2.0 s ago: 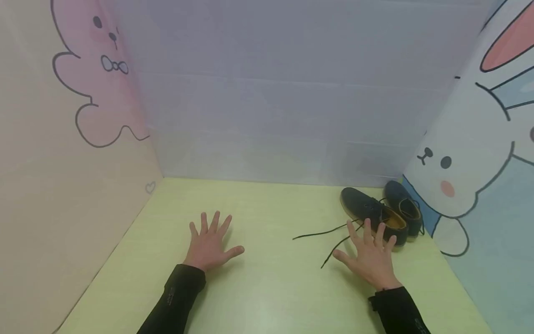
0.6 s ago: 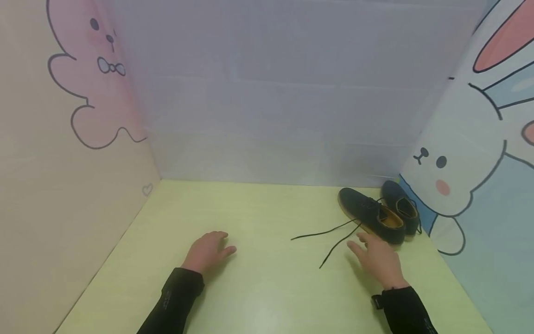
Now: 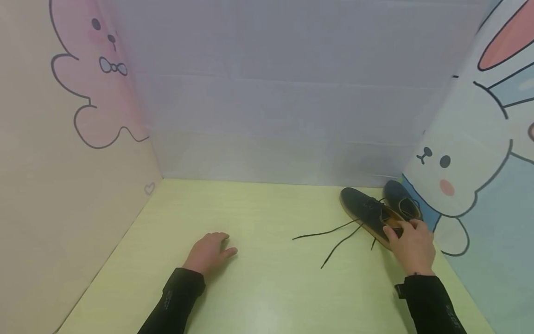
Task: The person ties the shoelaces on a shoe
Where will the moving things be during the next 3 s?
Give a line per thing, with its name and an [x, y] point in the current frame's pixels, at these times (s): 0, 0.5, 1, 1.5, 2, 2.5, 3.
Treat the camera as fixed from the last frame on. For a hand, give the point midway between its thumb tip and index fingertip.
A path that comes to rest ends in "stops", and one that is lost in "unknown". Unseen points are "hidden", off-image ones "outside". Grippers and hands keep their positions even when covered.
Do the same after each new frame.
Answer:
black leather shoe: [371, 214] [367, 218] [333, 223] [313, 228] [281, 244] stops
black shoelace: [358, 222] [348, 221] [317, 221] [297, 225] [277, 240] stops
left hand: [230, 245] [230, 245] [257, 245] [285, 250] [277, 246] stops
right hand: [393, 228] [373, 233] [333, 242] [318, 238] [286, 265] [285, 237] [283, 238]

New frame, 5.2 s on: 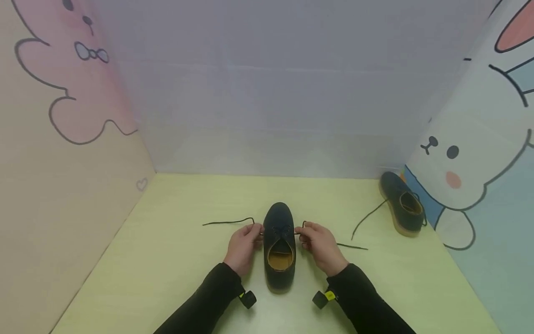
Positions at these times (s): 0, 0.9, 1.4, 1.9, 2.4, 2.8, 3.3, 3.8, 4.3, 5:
black shoelace: hidden [281, 234] [284, 231] [292, 227] [294, 224] [291, 219] [291, 221] [292, 223] stops

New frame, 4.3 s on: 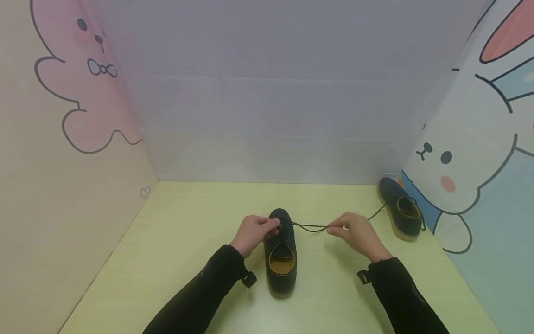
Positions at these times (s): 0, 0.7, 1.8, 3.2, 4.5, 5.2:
right hand: [327, 230] [310, 235] [286, 242] [296, 230] [312, 229] [293, 234]

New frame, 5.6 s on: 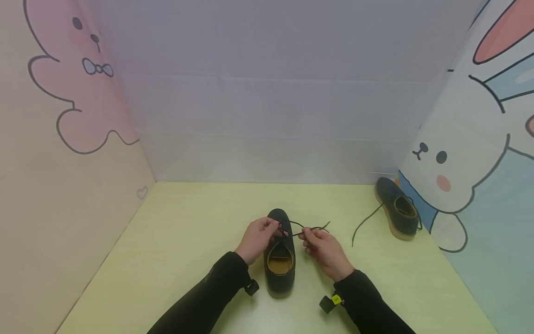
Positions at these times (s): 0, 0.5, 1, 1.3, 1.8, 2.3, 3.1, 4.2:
black shoelace: [290, 233] [290, 233] [289, 231] [287, 233] [279, 233] [278, 235] stops
left hand: [279, 225] [280, 226] [279, 226] [276, 224] [247, 211] [220, 215] [212, 234] [269, 242]
right hand: [301, 231] [311, 229] [316, 229] [317, 231] [321, 229] [324, 229] [322, 245] [291, 237]

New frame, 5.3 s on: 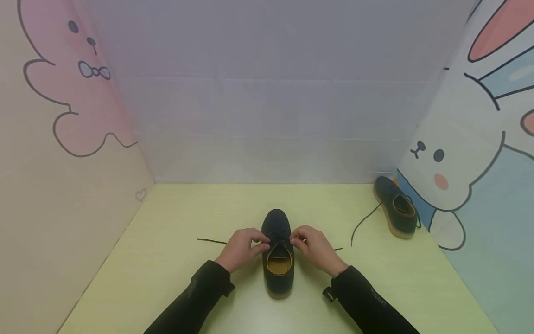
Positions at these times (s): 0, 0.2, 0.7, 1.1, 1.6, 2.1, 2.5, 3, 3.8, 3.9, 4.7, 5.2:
left hand: [269, 246] [268, 245] [264, 244] [261, 245] [258, 245] [254, 246] [255, 242] [256, 241] [250, 250] [250, 249] [248, 252] [246, 247]
right hand: [291, 242] [292, 241] [296, 241] [300, 241] [305, 238] [310, 241] [311, 238] [313, 232] [314, 242] [314, 243] [311, 249] [312, 250]

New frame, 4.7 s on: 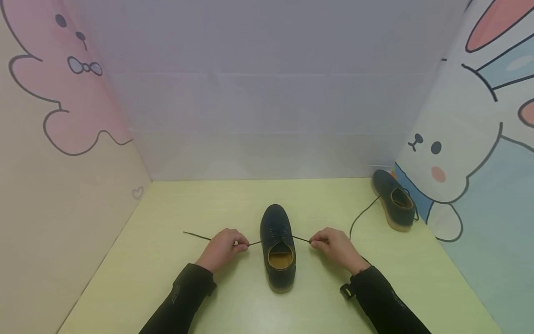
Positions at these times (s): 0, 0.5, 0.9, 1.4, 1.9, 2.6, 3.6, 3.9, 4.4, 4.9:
black shoelace: [278, 237] [278, 236] [278, 234] [278, 233] [278, 231] [275, 224] [280, 224] [281, 229] stops
left hand: [247, 248] [245, 244] [245, 233] [249, 221] [259, 211] [272, 206] [281, 228] stops
right hand: [311, 244] [311, 245] [310, 244] [307, 235] [288, 225] [271, 227] [278, 220] [298, 218] [299, 241] [302, 235]

